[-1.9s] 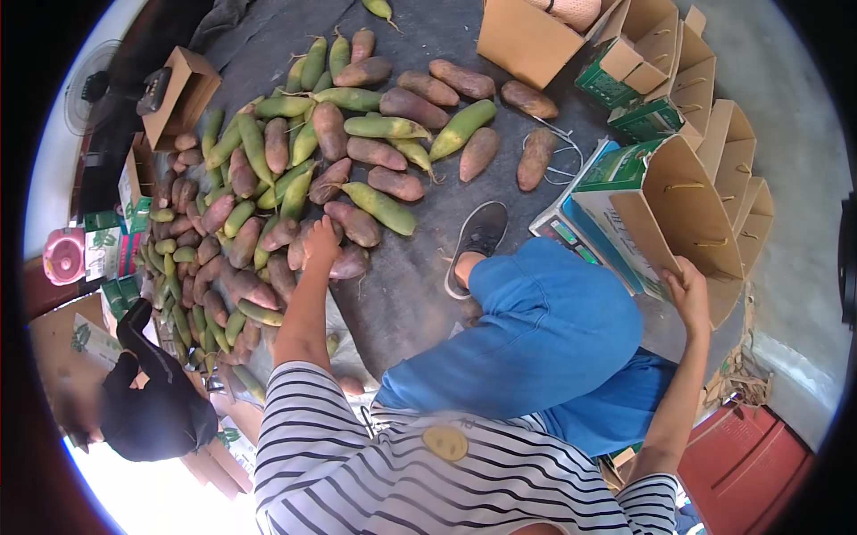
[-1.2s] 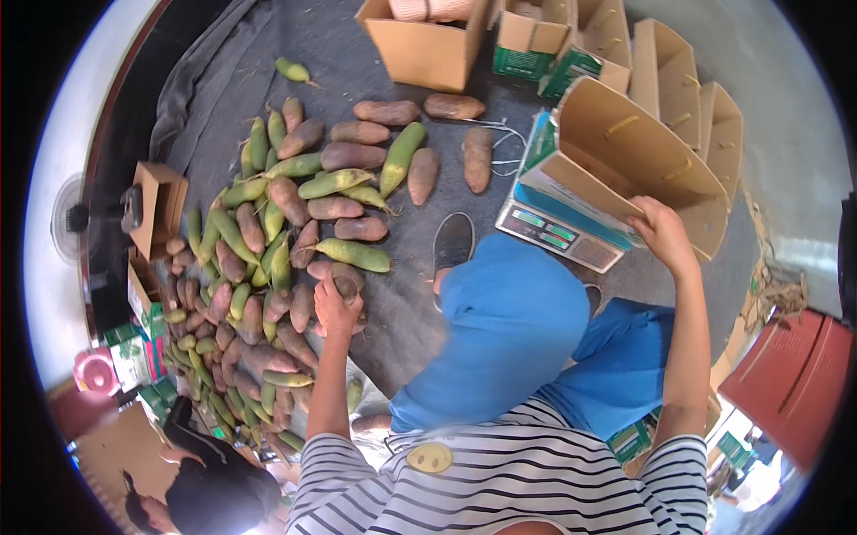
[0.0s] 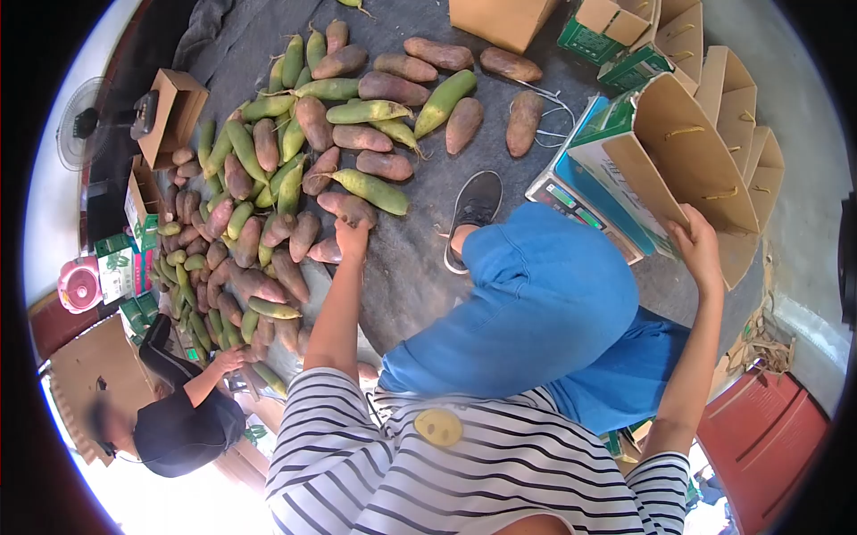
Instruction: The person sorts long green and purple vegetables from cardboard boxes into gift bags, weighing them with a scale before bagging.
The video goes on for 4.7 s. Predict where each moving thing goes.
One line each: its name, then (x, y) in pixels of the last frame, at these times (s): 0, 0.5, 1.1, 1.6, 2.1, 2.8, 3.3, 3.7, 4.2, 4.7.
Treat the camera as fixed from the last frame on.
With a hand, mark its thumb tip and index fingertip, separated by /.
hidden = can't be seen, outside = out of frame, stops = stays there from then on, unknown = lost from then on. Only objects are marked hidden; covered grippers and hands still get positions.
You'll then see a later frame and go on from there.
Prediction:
purple radish: (348, 209) (351, 214) (364, 219) (526, 100) (640, 189) stops
purple radish: (328, 250) (328, 250) (328, 250) (328, 250) (328, 250) (334, 245) (338, 255) (343, 257) (401, 243) (395, 244)
left hand: (365, 219)/(345, 216) (356, 196)/(341, 215) (373, 204)/(370, 215) (623, 190)/(591, 95) (650, 169)/(658, 128) (354, 249)/(354, 220) (362, 266)/(359, 238) (359, 271)/(362, 246) (413, 263)/(395, 232) (409, 262)/(391, 232)
right hand: (673, 225)/(674, 210) (674, 220)/(675, 207) (673, 223)/(673, 208) (671, 235)/(673, 224) (663, 235)/(668, 225) (660, 228)/(662, 216) (661, 227)/(663, 214) (661, 230)/(665, 219) (665, 231)/(669, 221) (669, 240)/(678, 228)

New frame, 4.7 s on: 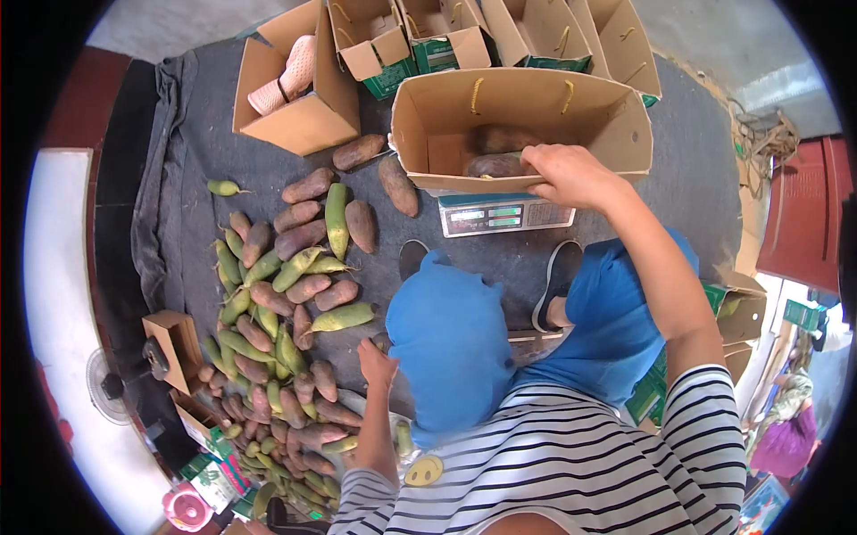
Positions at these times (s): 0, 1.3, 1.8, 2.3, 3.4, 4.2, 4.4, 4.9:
purple radish: (379, 346) (443, 154) stops
long green radish: (343, 317) (343, 317) (335, 319) (346, 322) (534, 127) stops
purple radish: (336, 294) (336, 294) (336, 294) (336, 294) (336, 294) (337, 299) (337, 304) (370, 317)
left hand: (397, 352)/(369, 340) (388, 304)/(372, 291) (367, 317)/(361, 301) (371, 319)/(366, 306) (384, 267)/(366, 258) (355, 296)/(352, 282) (355, 299)/(351, 290) (376, 318)/(358, 311)

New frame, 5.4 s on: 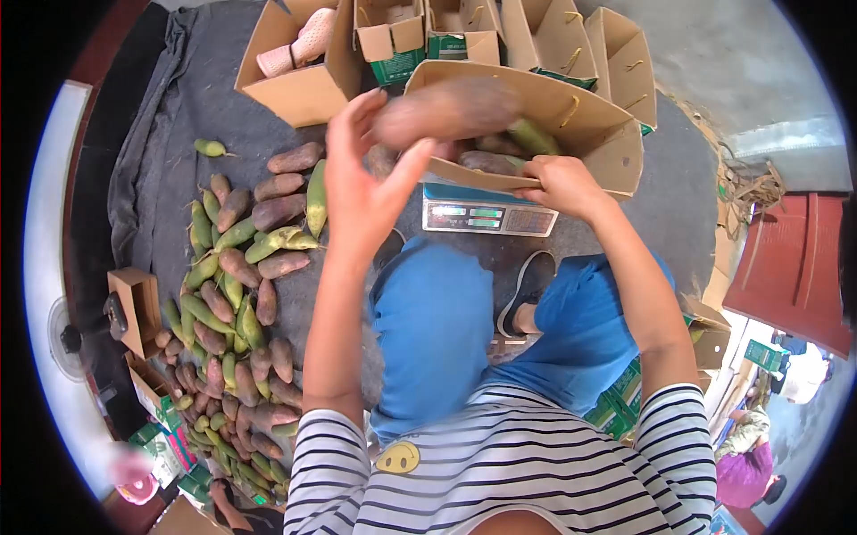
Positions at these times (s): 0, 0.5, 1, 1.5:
purple radish: (446, 114) (509, 148) stops
long green radish: (272, 243) (272, 243) (267, 245) (291, 256)
left hand: (425, 145)/(372, 96) (340, 293)/(328, 288) (294, 251)/(282, 220) (308, 266)/(302, 251)

